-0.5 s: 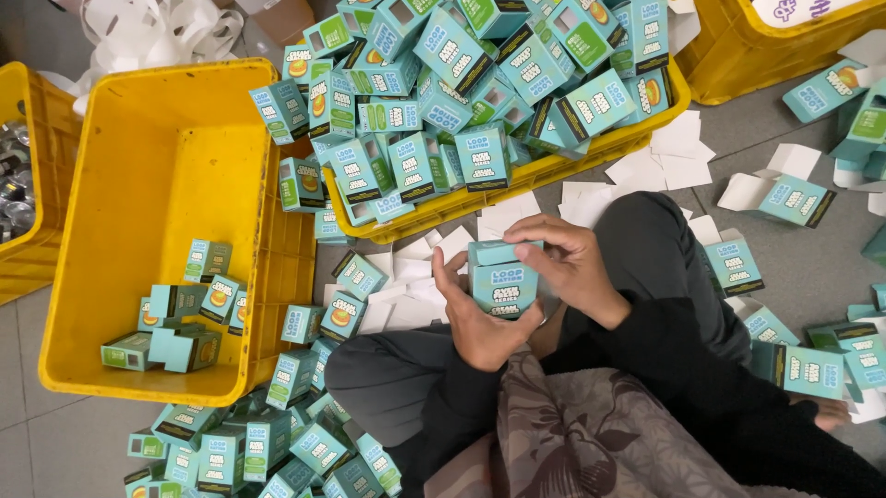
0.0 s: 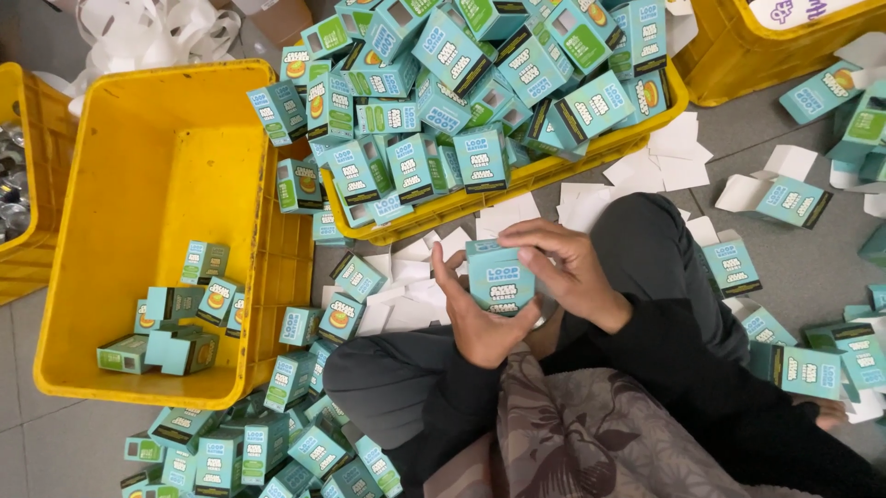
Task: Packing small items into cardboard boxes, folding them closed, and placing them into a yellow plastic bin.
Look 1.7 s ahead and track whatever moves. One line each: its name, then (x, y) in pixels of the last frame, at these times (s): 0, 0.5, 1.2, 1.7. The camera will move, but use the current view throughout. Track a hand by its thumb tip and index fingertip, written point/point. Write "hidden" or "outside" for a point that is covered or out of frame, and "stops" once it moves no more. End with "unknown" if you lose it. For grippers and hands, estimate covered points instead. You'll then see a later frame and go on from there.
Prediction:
left hand: (533, 292)/(429, 246) (535, 285)/(436, 239) (499, 276)/(475, 252) (502, 282)/(489, 267)
right hand: (519, 250)/(500, 240) (511, 268)/(500, 232) (515, 268)/(511, 243) (517, 281)/(515, 256)

